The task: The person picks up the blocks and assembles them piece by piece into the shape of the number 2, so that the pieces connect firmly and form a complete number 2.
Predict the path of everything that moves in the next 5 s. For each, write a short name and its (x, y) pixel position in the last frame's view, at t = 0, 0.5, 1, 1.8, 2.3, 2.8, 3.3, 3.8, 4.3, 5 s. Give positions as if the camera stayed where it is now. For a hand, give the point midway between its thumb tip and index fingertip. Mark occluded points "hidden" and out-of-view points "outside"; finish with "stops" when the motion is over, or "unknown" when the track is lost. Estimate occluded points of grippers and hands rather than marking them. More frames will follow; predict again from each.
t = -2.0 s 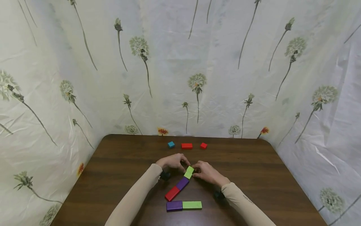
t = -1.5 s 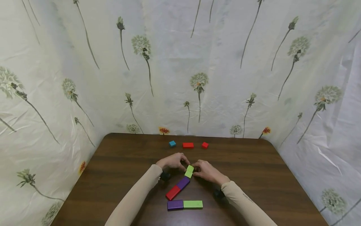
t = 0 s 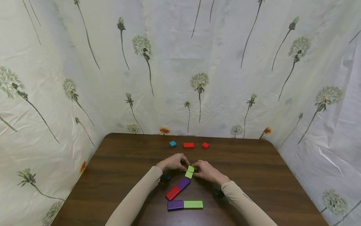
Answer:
left hand: (195, 166) (193, 166) (193, 167) (189, 174) stops
right hand: (198, 169) (197, 168) (200, 169) (200, 181) (200, 182) (199, 181) (199, 180) (200, 180) (200, 181) (197, 182)

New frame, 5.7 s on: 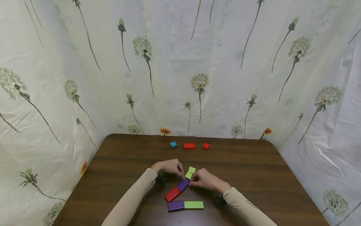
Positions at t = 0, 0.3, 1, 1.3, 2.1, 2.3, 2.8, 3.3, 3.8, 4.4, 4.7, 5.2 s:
left hand: (191, 175) (191, 172) (193, 170) (193, 170) (193, 171) (193, 171) (192, 170) (191, 159) (193, 154) (197, 150) (200, 147) (204, 143)
right hand: (197, 182) (202, 176) (202, 170) (201, 169) (200, 168) (200, 168) (205, 166) (214, 158) (216, 154) (219, 150) (220, 148) (221, 144)

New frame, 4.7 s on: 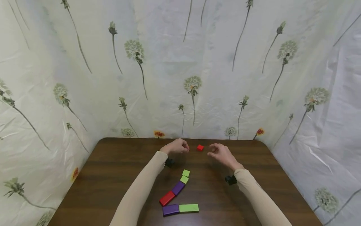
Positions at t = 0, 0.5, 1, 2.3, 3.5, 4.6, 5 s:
small red block: (200, 148) (200, 148) (200, 148) (201, 148) (200, 153) (193, 158) (190, 158)
left hand: (194, 149) (198, 145) (200, 143) (205, 149) (204, 150) (198, 155) (194, 156)
right hand: (214, 149) (215, 145) (214, 145) (209, 148) (207, 152) (201, 157) (198, 157)

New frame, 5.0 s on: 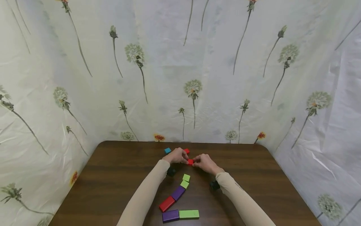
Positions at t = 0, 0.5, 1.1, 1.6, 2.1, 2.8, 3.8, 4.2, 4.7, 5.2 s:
small red block: (191, 162) (187, 164) (187, 168) (187, 170) stops
left hand: (195, 159) (191, 161) (191, 164) (191, 165) (191, 166) (190, 166) (189, 166) (187, 170) (186, 177) (186, 179)
right hand: (199, 161) (195, 162) (196, 166) (196, 167) (196, 168) (195, 167) (195, 168) (200, 175) (200, 184) (198, 182)

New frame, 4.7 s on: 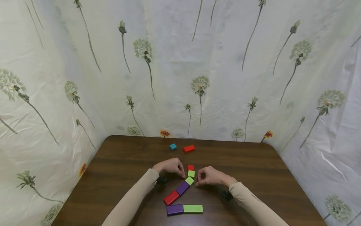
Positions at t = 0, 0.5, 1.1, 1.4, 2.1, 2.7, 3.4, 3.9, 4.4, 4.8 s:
left hand: (191, 174) (191, 175) (191, 175) (190, 175) (189, 168) (192, 168) (193, 168) (192, 168) (185, 163) (180, 157)
right hand: (205, 181) (203, 178) (203, 177) (202, 177) (204, 169) (201, 166) (200, 164) (202, 163) (207, 160) (212, 156)

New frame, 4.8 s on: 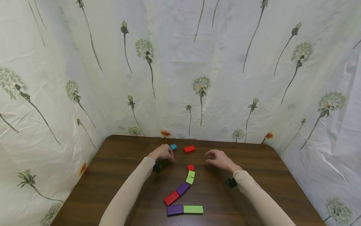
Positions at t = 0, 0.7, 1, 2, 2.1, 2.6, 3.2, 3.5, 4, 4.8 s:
left hand: (181, 157) (181, 147) (182, 147) (188, 148) (189, 148) (191, 149) (193, 150) stops
right hand: (212, 156) (215, 150) (214, 148) (206, 145) (205, 146) (203, 148) (202, 149) (201, 150) stops

